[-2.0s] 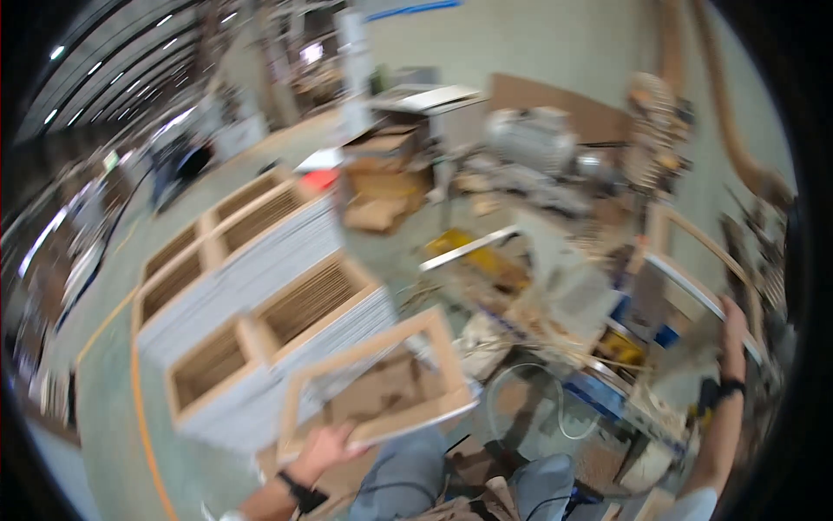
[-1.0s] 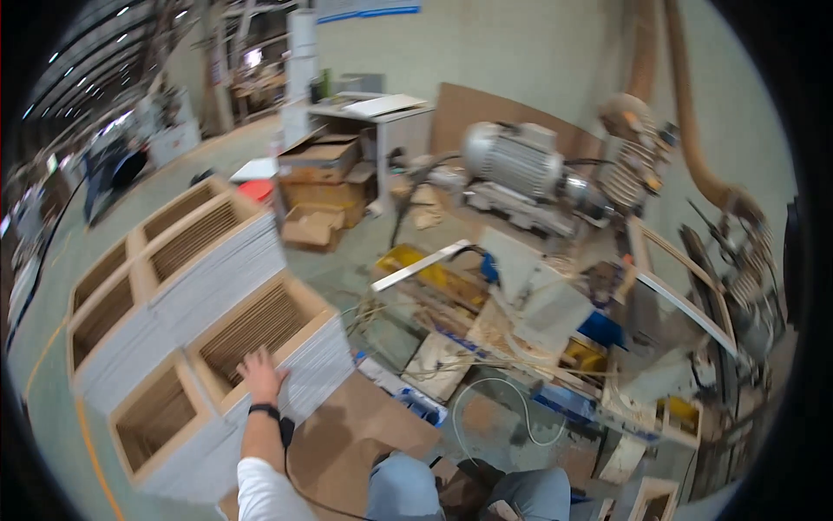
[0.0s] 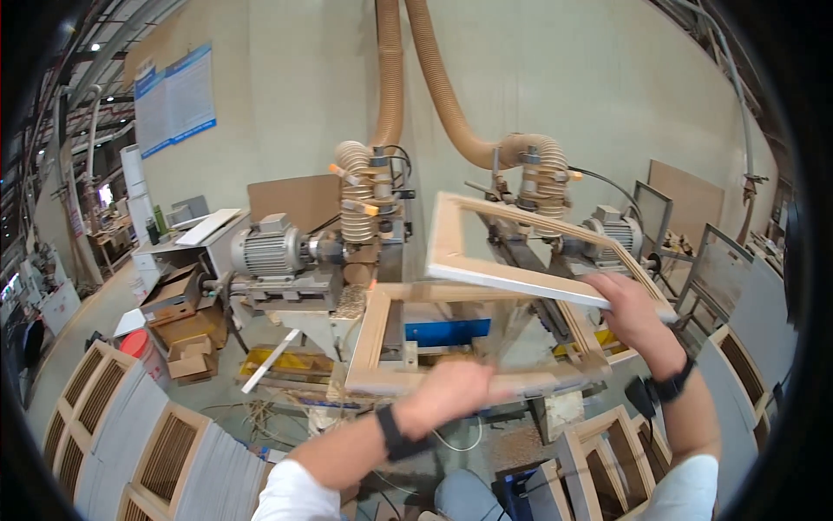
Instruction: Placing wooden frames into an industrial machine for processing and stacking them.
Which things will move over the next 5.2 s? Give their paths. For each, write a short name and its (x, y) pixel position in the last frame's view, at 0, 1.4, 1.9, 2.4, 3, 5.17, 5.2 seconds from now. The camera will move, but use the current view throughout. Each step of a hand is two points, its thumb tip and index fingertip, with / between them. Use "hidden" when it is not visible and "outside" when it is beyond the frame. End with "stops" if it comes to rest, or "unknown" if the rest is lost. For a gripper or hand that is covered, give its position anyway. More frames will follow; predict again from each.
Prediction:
wooden frame with white edge: (471, 336) (158, 448) (169, 447) (169, 447) (169, 447) hidden hidden
wooden frame with white edge: (544, 254) (458, 264) (458, 264) (462, 264) (349, 447) (167, 447) (167, 447)
wooden frame with white edge: hidden hidden (617, 447) (650, 348) (463, 273) (471, 264) (473, 265)
left hand: (509, 394)/(484, 374) (199, 460)/(184, 463) (247, 451)/(232, 434) (491, 290)/(470, 273) (354, 519)/(342, 499) (281, 515)/(275, 508) (296, 520)/(292, 513)
right hand: (605, 304)/(587, 282) (556, 424)/(565, 398) (593, 498)/(605, 491) (671, 413)/(673, 401) (475, 297)/(470, 292) (502, 286)/(498, 280) (500, 285)/(496, 281)

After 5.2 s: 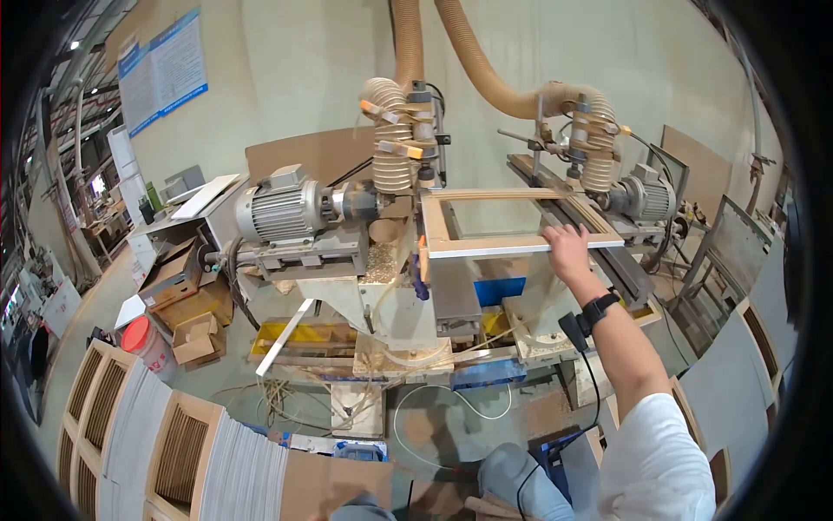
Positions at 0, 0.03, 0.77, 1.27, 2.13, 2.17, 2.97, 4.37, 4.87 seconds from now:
wooden frame with white edge: (514, 219) (515, 220) (505, 227) (505, 227) (516, 396) (492, 417) outside hidden outside
wooden frame with white edge: hidden hidden (642, 435) (672, 380) (533, 232) (522, 231) hidden (510, 219) (510, 219)
left hand: outside/(315, 514) outside/(336, 519) (368, 510)/(362, 508) (512, 381)/(506, 362) (543, 476)/(517, 454) (517, 498)/(491, 478) outside unknown
right hand: (552, 243)/(546, 236) (550, 242)/(544, 237) (608, 479)/(625, 467) (668, 439)/(671, 430) (587, 252)/(576, 244) (578, 253)/(568, 246) unknown

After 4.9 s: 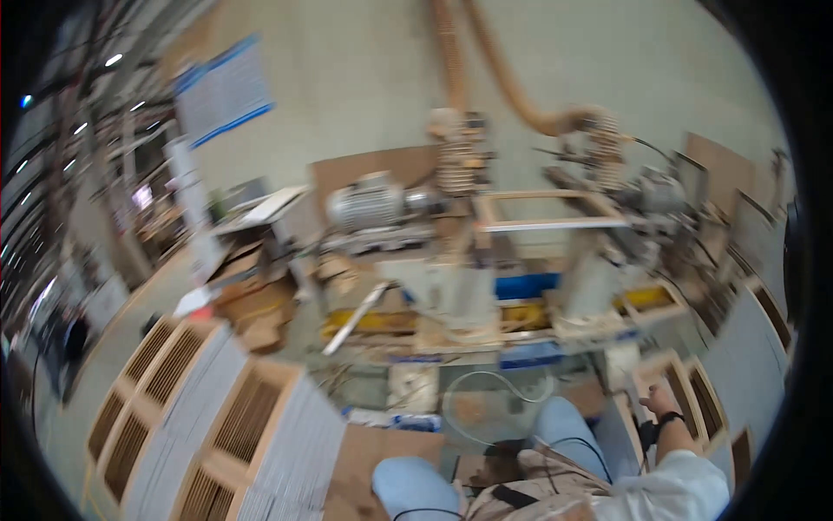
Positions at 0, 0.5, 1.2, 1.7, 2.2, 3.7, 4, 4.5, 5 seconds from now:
wooden frame with white edge: (547, 210) (547, 210) (576, 305) (367, 466) (229, 518) hidden (274, 464) (274, 464) hidden
wooden frame with white edge: (666, 397) (675, 415) (592, 195) (556, 222) hidden (559, 220) (582, 288) (450, 375) (227, 493)
wooden frame with white edge: hidden hidden hidden hidden hidden (708, 302) (612, 207) (555, 222) (551, 216)
right hand: (637, 404)/(648, 392) (642, 461)/(655, 453) (643, 217)/(635, 206) (581, 230)/(575, 228) unknown

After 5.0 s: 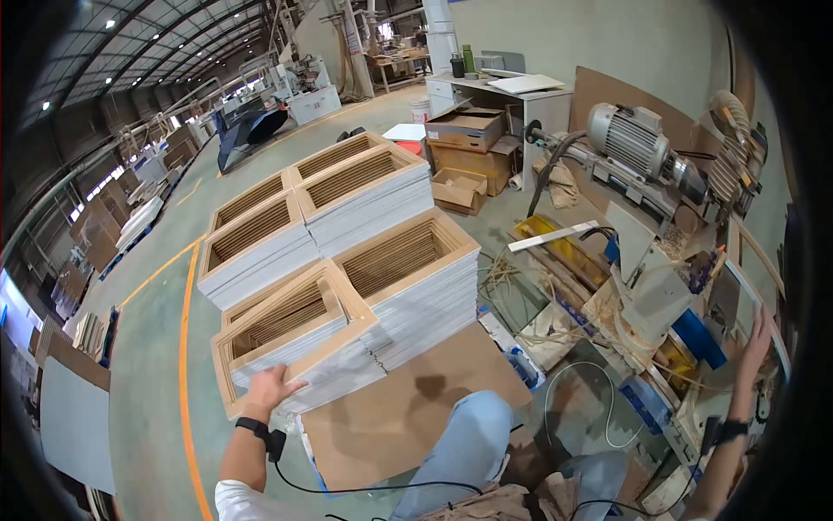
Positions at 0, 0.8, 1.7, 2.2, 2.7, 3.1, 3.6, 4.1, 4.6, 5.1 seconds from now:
wooden frame with white edge: (293, 336) (363, 333) (363, 333) (363, 333) (363, 333) hidden hidden hidden hidden hidden
wooden frame with white edge: (758, 289) (759, 290) (729, 361) (540, 383) (362, 318) (268, 317) (293, 310) stops
wooden frame with white edge: hidden outside hidden (770, 300) (764, 276) (765, 296) (765, 296) (765, 296) (756, 362) (569, 390)
wooden frame with white edge: hidden hidden hidden hidden hidden hidden outside outside hidden (772, 307)
left hand: (305, 384)/(284, 374) (329, 334)/(318, 318) (738, 423)/(736, 387) (483, 443)/(480, 420) (353, 382)/(330, 372) (276, 357)/(264, 345) (313, 336)/(299, 305) (728, 391)/(751, 359) (743, 419)/(740, 383) (499, 436)/(498, 412)
right hand: (747, 337)/(758, 304) outside unknown

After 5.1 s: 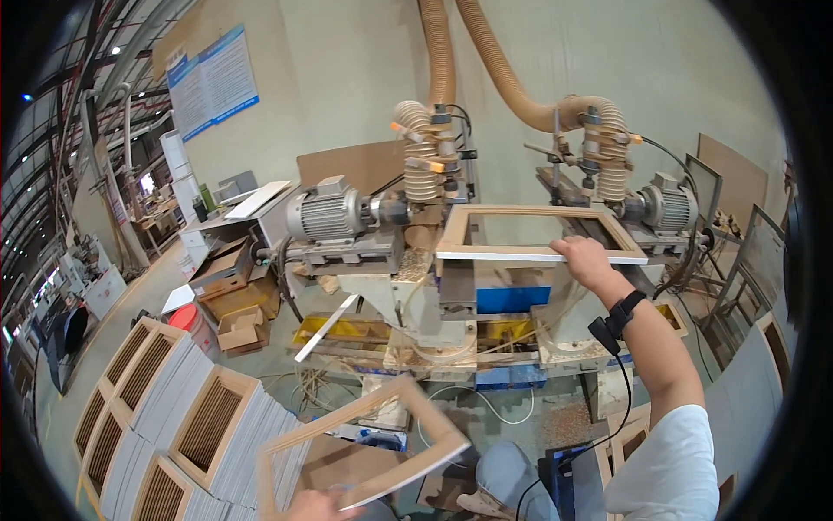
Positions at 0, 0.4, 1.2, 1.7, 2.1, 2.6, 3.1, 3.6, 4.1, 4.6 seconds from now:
wooden frame with white edge: (362, 453) (264, 497) (151, 504) (170, 485) (170, 485) (170, 485) (170, 485) hidden hidden hidden
wooden frame with white edge: (538, 233) (525, 233) (528, 232) (528, 232) (528, 232) (548, 335) (320, 471) (172, 514) (155, 507) (165, 488)
wooden frame with white edge: hidden hidden hidden (640, 458) (651, 430) (635, 205) (539, 227) (520, 226) (530, 230) (530, 230)
left hand: (364, 510)/(350, 495) outside outside (234, 481)/(209, 456) (547, 286)/(533, 247) (557, 410)/(531, 384) outside/(309, 520) outside outside (251, 477)/(229, 453)
right hand: (568, 256)/(558, 250) (559, 245)/(552, 240) (598, 379)/(600, 360) (603, 504)/(626, 492) (647, 479)/(655, 474) (672, 258)/(660, 237) (559, 249)/(549, 245) (564, 253)/(549, 228) (592, 384)/(590, 366) (593, 508)/(614, 500)

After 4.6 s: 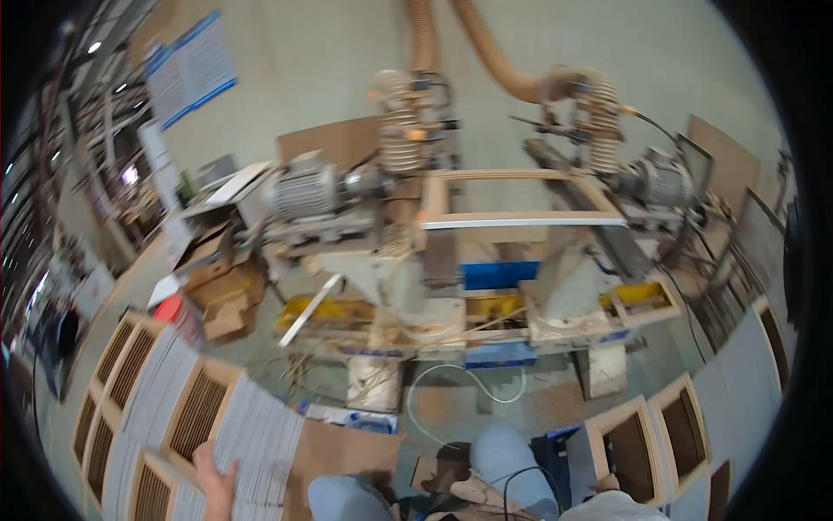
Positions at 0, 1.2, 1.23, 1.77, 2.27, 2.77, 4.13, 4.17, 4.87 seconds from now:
wooden frame with white edge: (518, 198) (367, 442) (348, 448) (164, 514) (147, 505) (144, 499) (144, 499) (144, 499) hidden
wooden frame with white edge: (622, 456) (540, 207) (536, 205) (502, 196) (525, 197) (525, 197) (268, 464) (259, 476) (146, 506)
wooden frame with white edge: hidden hidden hidden hidden hidden hidden (516, 196) (511, 195) (493, 204)
left hand: (238, 472)/(214, 449) (379, 505)/(363, 483) (360, 504)/(343, 484) outside outside (284, 443)/(264, 413) outside/(277, 516) outside outside
right hand: (589, 488)/(610, 479) (552, 231)/(545, 228) (552, 228)/(544, 225) (549, 217)/(541, 193) (589, 364)/(589, 338) (602, 471)/(609, 467) (542, 217)/(532, 214) (540, 217)/(532, 214) (549, 334)/(542, 308)

